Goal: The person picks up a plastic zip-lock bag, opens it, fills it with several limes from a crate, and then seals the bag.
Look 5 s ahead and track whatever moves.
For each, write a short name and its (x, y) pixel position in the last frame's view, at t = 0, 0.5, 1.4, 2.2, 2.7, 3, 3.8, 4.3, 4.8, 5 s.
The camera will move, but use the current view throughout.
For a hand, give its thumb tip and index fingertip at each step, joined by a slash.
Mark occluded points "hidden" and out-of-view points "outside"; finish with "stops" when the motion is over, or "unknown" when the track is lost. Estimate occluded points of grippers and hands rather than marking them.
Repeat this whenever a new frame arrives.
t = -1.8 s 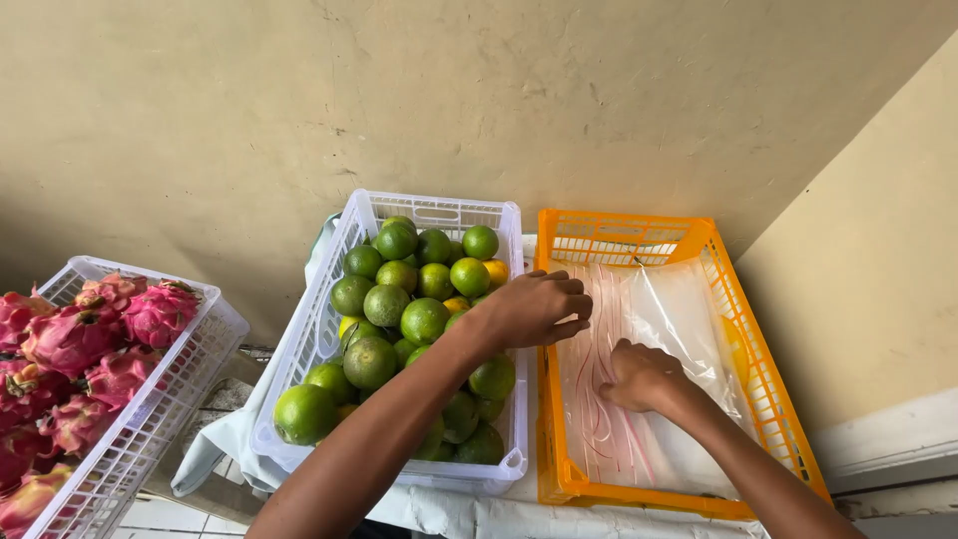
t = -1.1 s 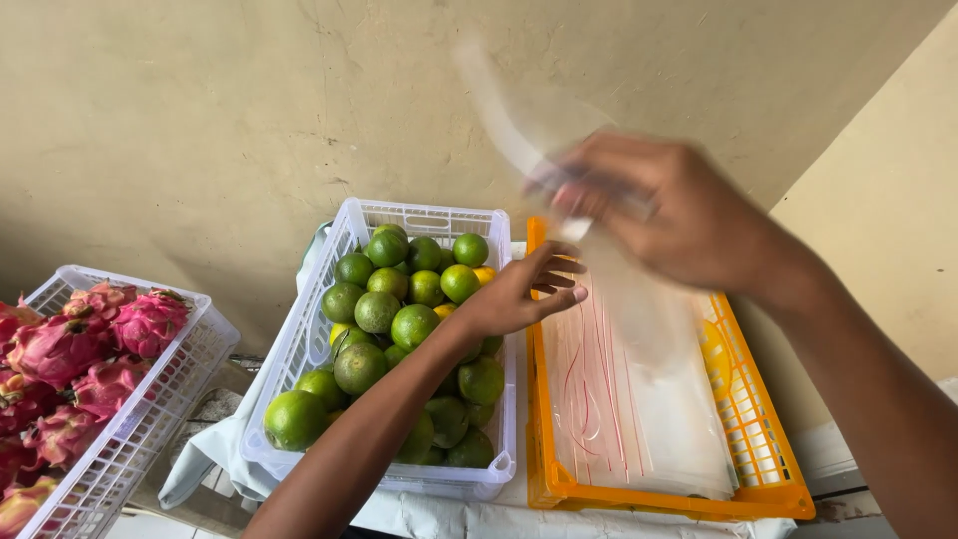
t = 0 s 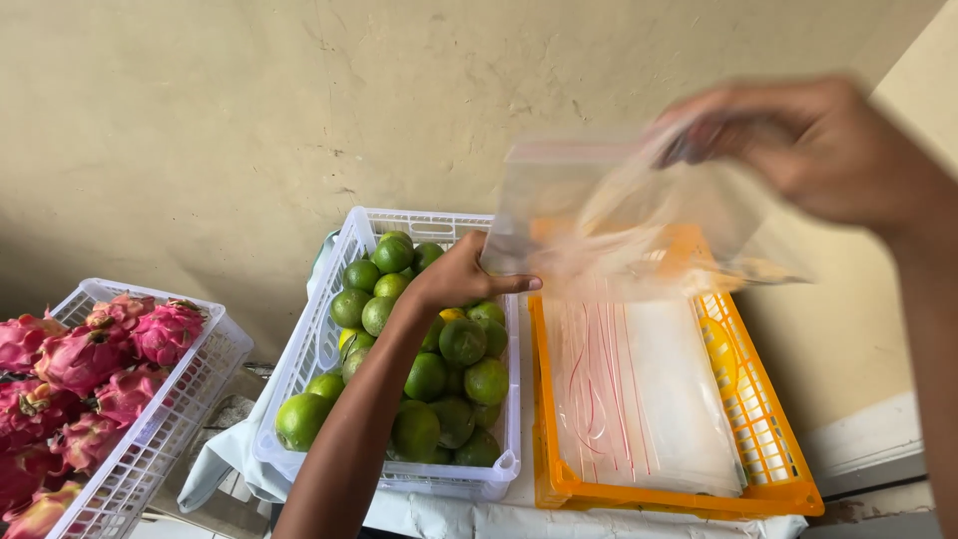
clear zip-lock bag: (629, 217) (661, 215) (583, 256) (630, 252) (614, 285) (608, 286) (599, 284) (603, 269) (577, 263) (575, 252)
left hand: (537, 286)/(536, 261) (481, 230)/(487, 235) (438, 214)/(440, 219) (563, 291)/(569, 301) (542, 269)/(535, 288) (542, 263)/(535, 275) (502, 263)/(500, 253) (546, 259)/(531, 249) (562, 263)/(561, 269) (556, 263)/(535, 255)
right hand: (697, 137)/(663, 124) (808, 107)/(793, 111) (704, 213)/(696, 227) (608, 282)/(608, 279) (553, 289)/(563, 281) (552, 285)/(550, 280) (568, 282)/(564, 276) (600, 258)/(595, 253) (571, 267)/(576, 271) (603, 251)/(602, 259)

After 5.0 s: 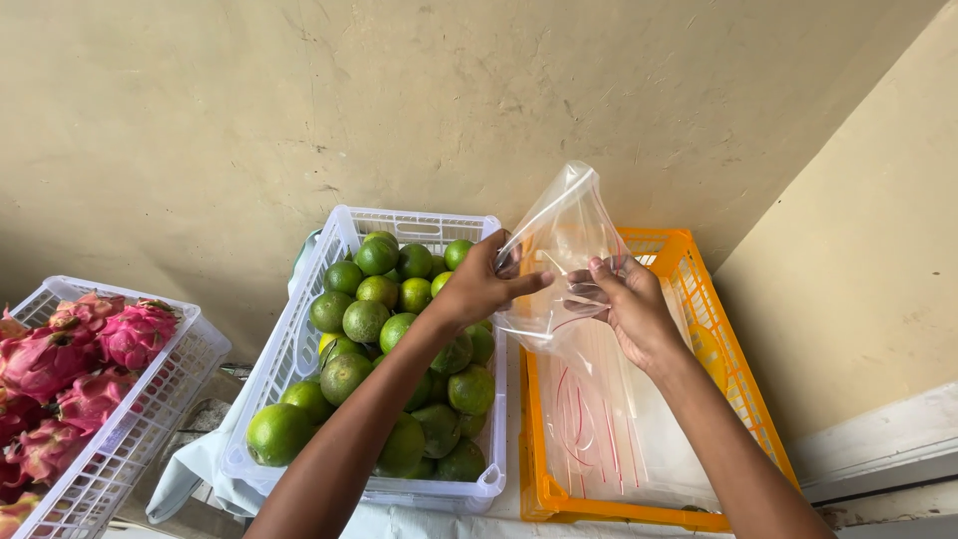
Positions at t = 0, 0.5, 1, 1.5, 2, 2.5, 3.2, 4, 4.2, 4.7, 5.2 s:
clear zip-lock bag: (561, 262) (560, 279) (557, 272) (565, 278) (566, 281) (562, 287) (558, 272) (553, 280) (553, 280) (549, 283) (543, 251)
left hand: (541, 274)/(521, 265) (533, 263)/(544, 282) (545, 292)/(526, 268) (541, 289)/(526, 275) (538, 281)/(523, 255) (542, 295)/(533, 266) (518, 277)/(511, 268) (515, 275)/(494, 258) (531, 271)/(512, 261) (522, 282)/(501, 262) (525, 256)/(490, 212)
right hand: (590, 262)/(589, 270) (556, 286)/(575, 291) (583, 273)/(582, 272) (559, 283)/(579, 280) (578, 280)/(579, 270) (563, 288)/(577, 289) (584, 279)/(594, 263) (588, 282)/(589, 273) (559, 285)/(570, 279) (563, 287)/(562, 273) (545, 285)/(558, 271)

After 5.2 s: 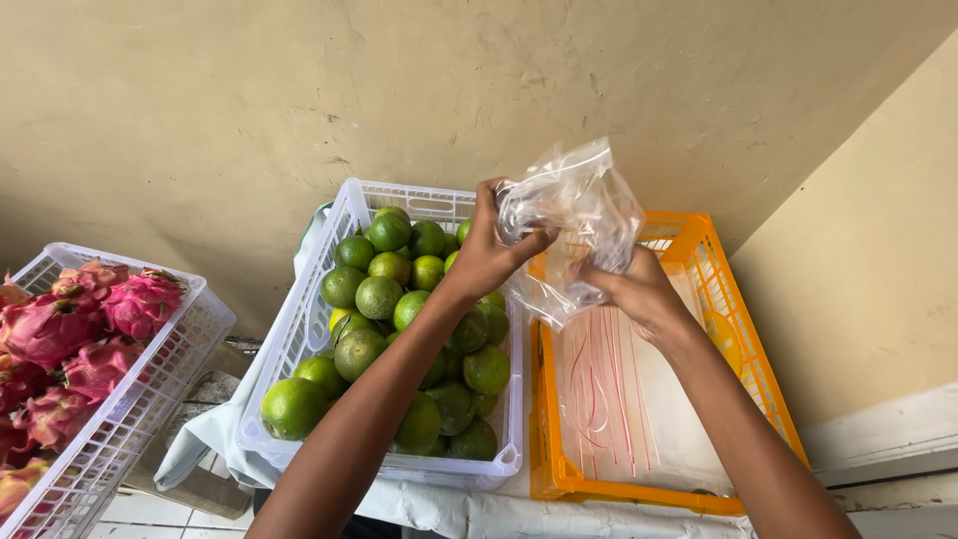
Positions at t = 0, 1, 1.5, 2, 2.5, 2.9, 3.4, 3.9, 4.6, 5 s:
clear zip-lock bag: (567, 228) (523, 236) (472, 225) (450, 211) (459, 250) (469, 292) (450, 303) (446, 318) (462, 307) (462, 308)
dark green lime: (467, 331) (467, 331) (467, 331) (455, 323) (461, 325) (584, 233) (467, 301) (477, 294) (532, 261) (536, 267)
left hand: (551, 231)/(515, 185) (512, 234)/(469, 223) (454, 232)/(428, 223) (411, 194)/(419, 208) (430, 228)/(423, 255) (466, 271)/(460, 270) (452, 262)/(464, 242) (440, 296)/(475, 251) (451, 283)/(462, 263) (451, 283)/(460, 262)
right hand: (567, 263)/(580, 248) (541, 255)/(556, 239) (503, 230)/(546, 210) (422, 355)/(433, 310) (432, 355)/(440, 293) (623, 229)/(564, 192) (450, 327)/(446, 288) (468, 320)/(461, 275) (532, 230)/(525, 234) (555, 214)/(526, 229)

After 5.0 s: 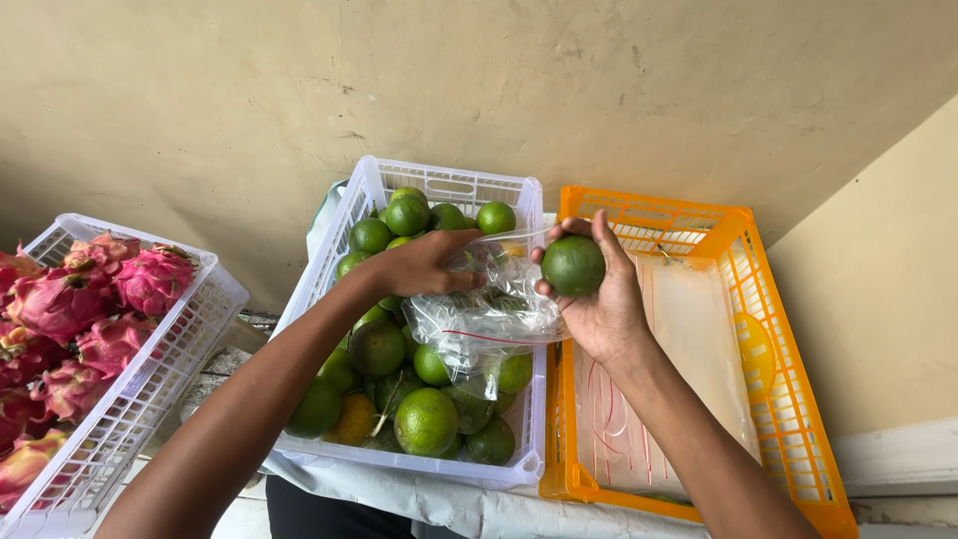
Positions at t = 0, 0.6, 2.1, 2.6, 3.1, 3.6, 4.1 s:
clear zip-lock bag: (488, 304) (486, 308) (498, 297) (502, 296) (506, 297) (502, 296) (490, 297)
dark green lime: (572, 265) (507, 288) (513, 269) hidden hidden hidden (514, 267)
green lime: (407, 216) (407, 216) (407, 216) (395, 200) (395, 211) (389, 187) (534, 163)
left hand: (478, 278)/(488, 254) (485, 251)/(492, 249) (497, 281)/(504, 236) (492, 276)/(496, 232) (480, 276)/(494, 242) (485, 278)/(496, 249) (490, 272)/(496, 242)
right hand: (598, 209)/(565, 224) (502, 320)/(478, 271) (512, 256)/(512, 248) (381, 225)/(371, 182) (395, 230)/(384, 207) (383, 200)/(376, 170) (555, 111)/(544, 130)

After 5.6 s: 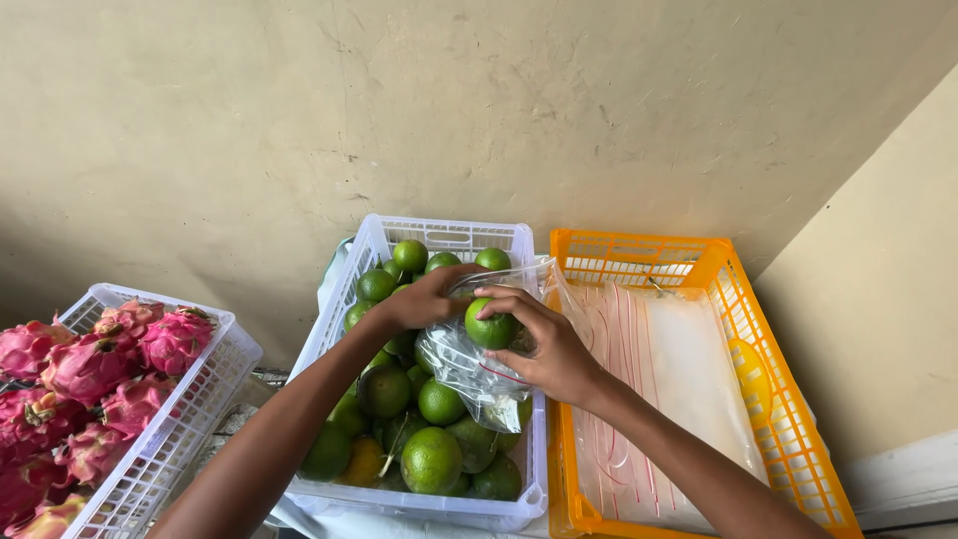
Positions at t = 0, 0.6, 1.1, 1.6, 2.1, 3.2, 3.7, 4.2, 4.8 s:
green lime: (491, 322) (485, 336) (493, 344) (491, 343) (499, 340) (493, 337) (491, 341) (498, 331) (497, 333)
left hand: (463, 308)/(489, 283) (471, 294)/(486, 285) (476, 295)/(493, 283) (480, 297)/(496, 283) (484, 297)/(499, 283) (481, 318)/(494, 286) (483, 317)/(495, 285) (484, 305)/(495, 284) (475, 281)/(491, 284)
right hand: (487, 353)/(479, 314) (481, 362)/(482, 314) (490, 367)/(487, 332) (494, 364)/(490, 322) (506, 342)/(512, 316) (496, 357)/(499, 310) (497, 351)/(499, 316) (502, 349)/(504, 306) (496, 365)/(497, 305)

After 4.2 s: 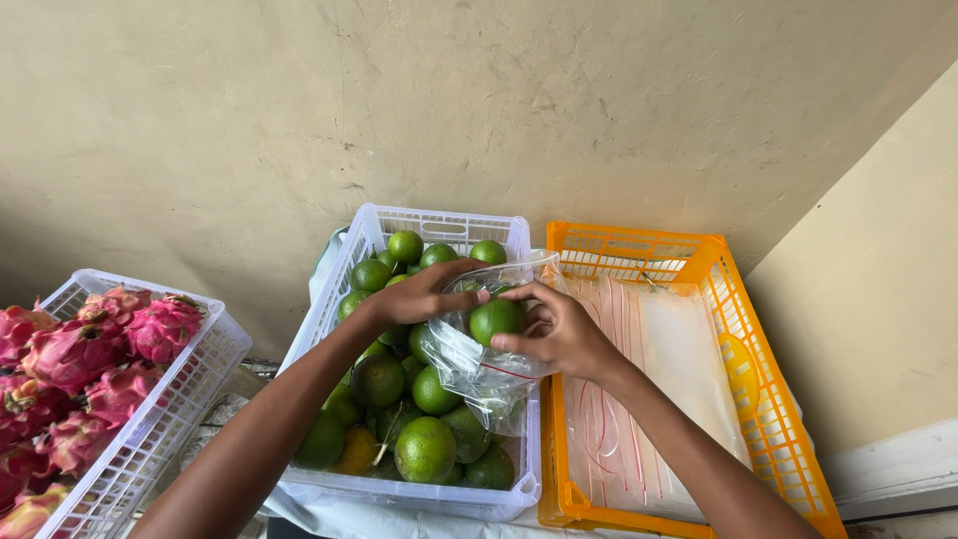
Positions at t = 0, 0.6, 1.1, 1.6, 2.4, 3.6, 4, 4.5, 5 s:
clear zip-lock bag: (488, 335) (492, 336) (491, 335) (491, 335) (492, 335) (508, 317) (512, 319) (503, 327) (490, 347)
large light green lime: (425, 449) (425, 449) (425, 449) (425, 449) (425, 449) (424, 454) (434, 402) (488, 329) (481, 326)
left hand: (482, 295)/(493, 275) (474, 271)/(488, 275) (484, 306)/(493, 274) (482, 319)/(494, 273) (486, 320)/(500, 276) (485, 316)/(482, 266) (483, 316)/(483, 264) (467, 310)/(482, 277) (474, 311)/(499, 277)
right hand: (500, 340)/(502, 297) (494, 356)/(495, 296) (495, 360)/(488, 302) (524, 328)/(496, 293) (521, 314)/(522, 293) (453, 482)/(399, 430) (440, 446)/(441, 367) (489, 363)/(503, 298) (480, 368)/(485, 293)

